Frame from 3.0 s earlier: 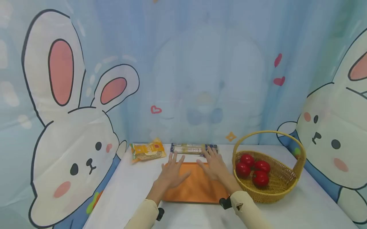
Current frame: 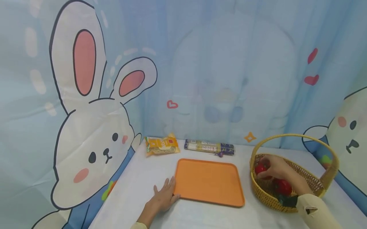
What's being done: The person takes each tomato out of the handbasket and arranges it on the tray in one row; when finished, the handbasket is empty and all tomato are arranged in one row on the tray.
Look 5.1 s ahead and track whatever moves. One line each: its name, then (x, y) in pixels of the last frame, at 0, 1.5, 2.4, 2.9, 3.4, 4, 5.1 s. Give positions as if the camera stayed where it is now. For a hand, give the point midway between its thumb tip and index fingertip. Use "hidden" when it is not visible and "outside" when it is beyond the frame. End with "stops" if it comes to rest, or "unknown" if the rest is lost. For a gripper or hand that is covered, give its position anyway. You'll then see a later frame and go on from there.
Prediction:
red tomato: (261, 170) (227, 166) (189, 175) (186, 173) (182, 172) stops
right hand: (266, 167) (233, 164) (197, 170) (194, 170) (192, 168) (215, 166) (282, 174)

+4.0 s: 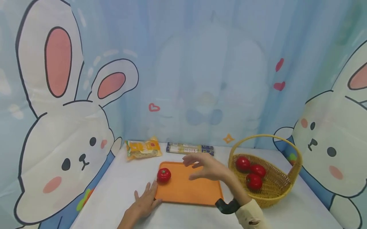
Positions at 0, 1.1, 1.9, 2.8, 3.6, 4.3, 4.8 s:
red tomato: (254, 182) (254, 181) (249, 180) (242, 173) (221, 171) (192, 174) (184, 177)
right hand: (195, 167) (257, 172) (256, 177) (248, 171) (226, 169) (199, 172) (192, 175)

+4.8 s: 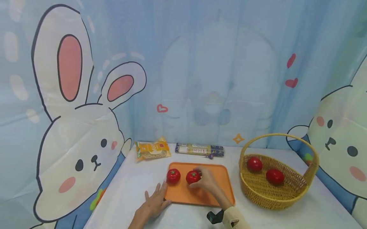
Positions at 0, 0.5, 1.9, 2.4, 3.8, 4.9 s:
red tomato: (255, 165) (255, 165) (254, 165) (254, 165) (249, 173) (254, 169)
right hand: (201, 176) (199, 175) (260, 159) (264, 160) (256, 169) (259, 165)

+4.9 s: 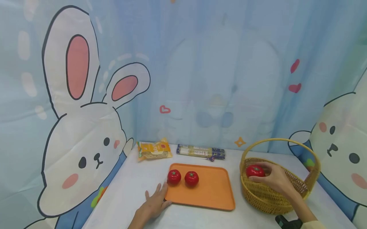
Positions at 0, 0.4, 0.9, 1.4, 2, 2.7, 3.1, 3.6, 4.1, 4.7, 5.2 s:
red tomato: (255, 172) (249, 173) (234, 175) (216, 180) (211, 182) stops
right hand: (260, 168) (254, 169) (239, 171) (224, 178) (219, 179) (218, 177) (220, 170) (243, 168) (270, 164) (283, 169) (285, 176)

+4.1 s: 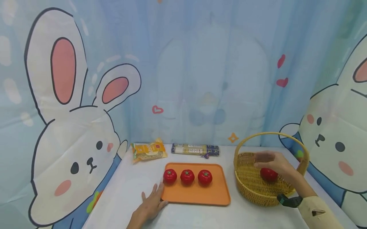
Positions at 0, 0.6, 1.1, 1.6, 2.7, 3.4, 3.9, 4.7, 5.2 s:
red tomato: (269, 174) (269, 173) (266, 173) (265, 173) (254, 167) (244, 170) (228, 174) (220, 177) (219, 178)
right hand: (262, 158) (275, 162) (277, 168) (272, 170) (259, 164) (249, 167) (234, 172) (228, 174) (227, 175)

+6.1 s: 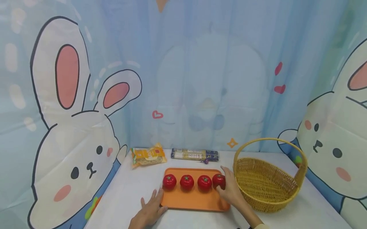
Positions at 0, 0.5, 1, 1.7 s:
red tomato: (219, 181) (218, 174) (218, 179) hidden

